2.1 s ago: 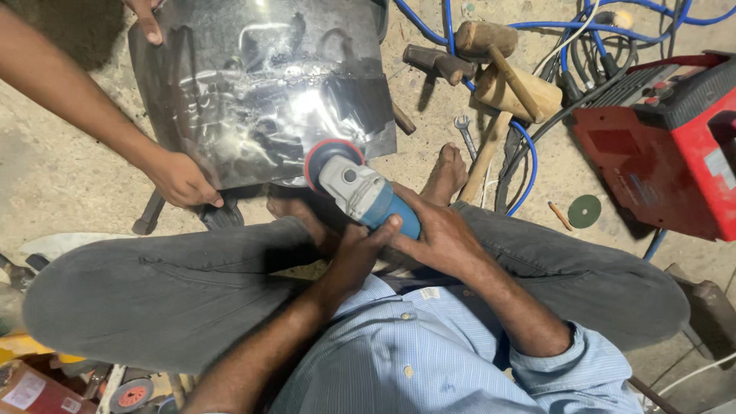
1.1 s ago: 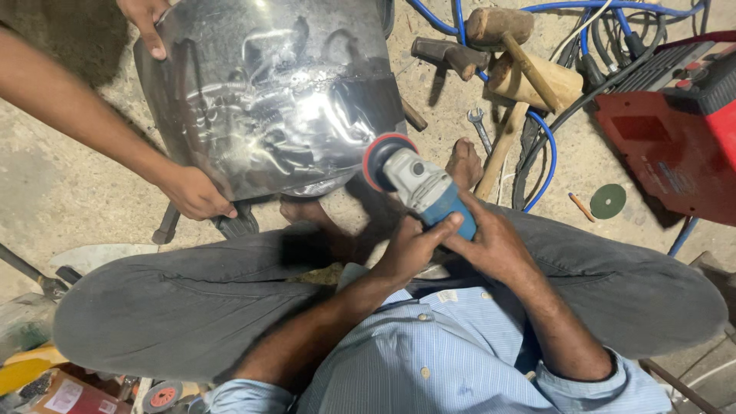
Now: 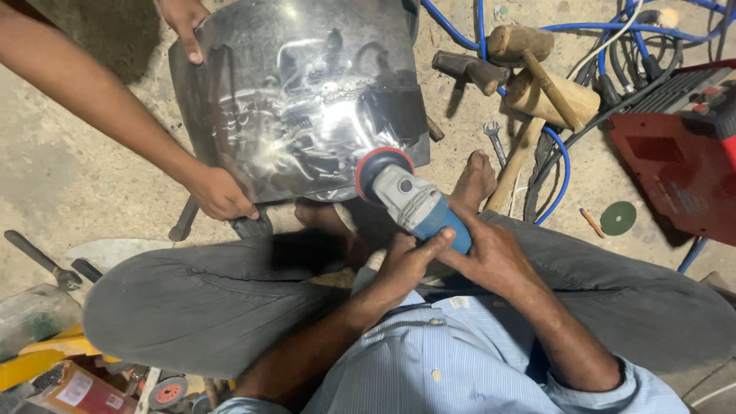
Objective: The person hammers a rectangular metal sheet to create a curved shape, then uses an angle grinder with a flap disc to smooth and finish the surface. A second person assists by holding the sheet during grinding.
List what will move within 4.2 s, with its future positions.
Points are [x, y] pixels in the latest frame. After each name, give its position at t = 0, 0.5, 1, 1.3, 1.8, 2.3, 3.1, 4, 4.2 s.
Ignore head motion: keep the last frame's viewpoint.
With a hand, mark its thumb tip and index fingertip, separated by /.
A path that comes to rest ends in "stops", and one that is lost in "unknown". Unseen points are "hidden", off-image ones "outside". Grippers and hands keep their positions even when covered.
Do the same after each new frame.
blue and silver angle grinder: [425, 214] [421, 213] [466, 200] [453, 202] [460, 208] [417, 218] [474, 199] [489, 201] [485, 205]
left hand: [446, 232]/[446, 225] [441, 232]/[443, 241] [486, 216]/[487, 214] [470, 221]/[471, 223] [478, 226]/[479, 226] [436, 234]/[433, 226] [492, 213]/[477, 207] [511, 208]/[506, 209] [510, 214]/[502, 217]
right hand: [433, 248]/[442, 196] [439, 251]/[440, 196] [458, 232]/[475, 195] [456, 238]/[464, 196] [456, 238]/[467, 197] [428, 251]/[435, 202] [468, 225]/[481, 192] [488, 223]/[493, 189] [485, 228]/[490, 194]

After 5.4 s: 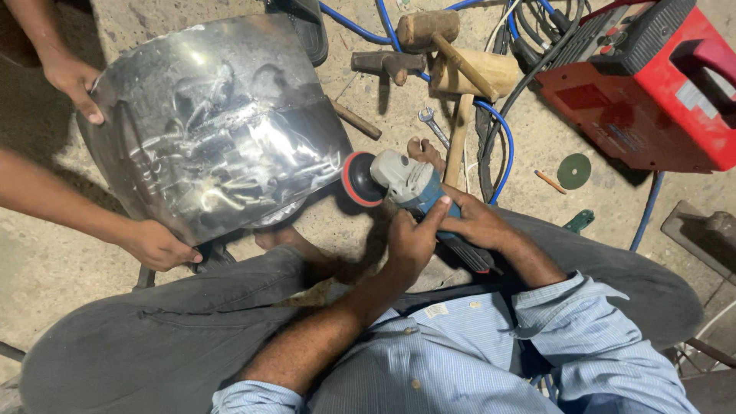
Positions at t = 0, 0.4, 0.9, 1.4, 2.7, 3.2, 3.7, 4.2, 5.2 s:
blue and silver angle grinder: [424, 199] [417, 203] [423, 203] [417, 202] [389, 199] [397, 187] [394, 189] [337, 209] [330, 228]
left hand: [445, 200]/[438, 202] [435, 213]/[435, 208] [439, 214]/[442, 216] [434, 215]/[436, 215] [399, 217]/[405, 205] [406, 201]/[411, 196] [398, 203]/[406, 191] [352, 223]/[371, 220] [348, 242]/[362, 230]
right hand: [434, 219]/[428, 183] [424, 231]/[425, 190] [427, 233]/[428, 190] [425, 232]/[425, 191] [404, 228]/[410, 185] [409, 216]/[415, 177] [403, 216]/[410, 176] [361, 237]/[363, 184] [349, 257]/[345, 204]

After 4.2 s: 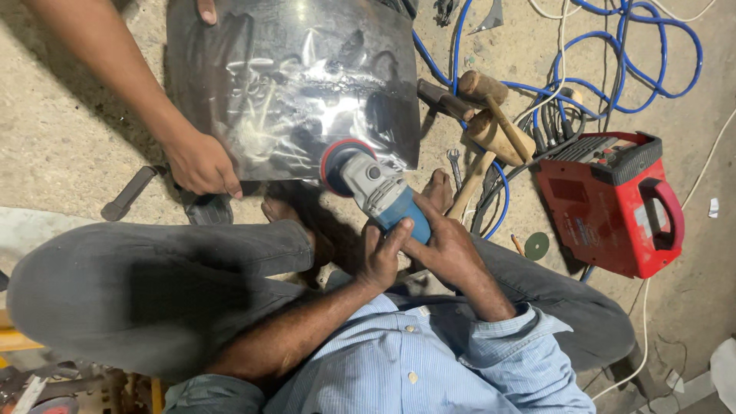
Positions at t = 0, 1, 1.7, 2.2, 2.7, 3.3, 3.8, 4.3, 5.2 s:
blue and silver angle grinder: [391, 204] [376, 218] [372, 205] [403, 203] [394, 195] [374, 174] [419, 178] [435, 174] [455, 165]
left hand: [410, 222]/[418, 227] [395, 237]/[400, 232] [388, 225]/[400, 229] [417, 225]/[423, 227] [409, 216]/[418, 216] [390, 193]/[401, 193] [431, 197]/[440, 191] [443, 192]/[447, 188] [465, 185]/[453, 192]
right hand: [403, 238]/[416, 193] [388, 251]/[397, 202] [386, 242]/[398, 189] [408, 238]/[425, 191] [400, 232]/[419, 182] [386, 213]/[402, 160] [424, 215]/[446, 169] [431, 211]/[451, 164] [452, 196]/[467, 162]

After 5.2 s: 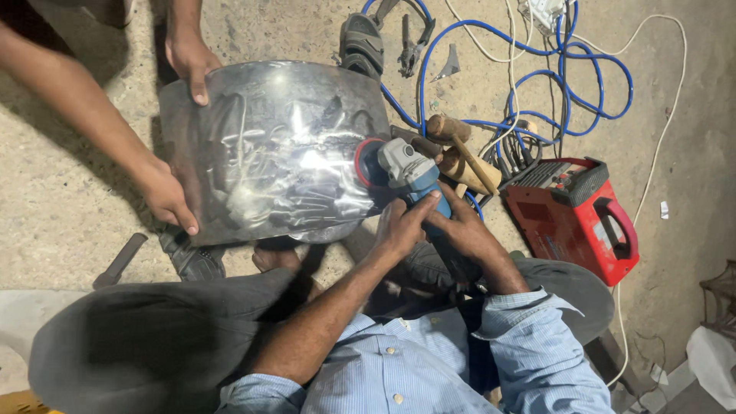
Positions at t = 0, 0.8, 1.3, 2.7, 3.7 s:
blue and silver angle grinder: [423, 184] [442, 193] [470, 196] [514, 207] [479, 216]
curved shiny metal sheet: [279, 153] [279, 153] [279, 153] [267, 116] [319, 133]
left hand: [434, 201]/[426, 209] [455, 198]/[433, 207] [451, 229]/[432, 209] [154, 128]/[161, 144] [250, 169]/[207, 151]
right hand: [424, 212]/[434, 180] [444, 213]/[446, 186] [474, 203]/[459, 190] [516, 228]/[488, 211] [480, 228]/[456, 219]

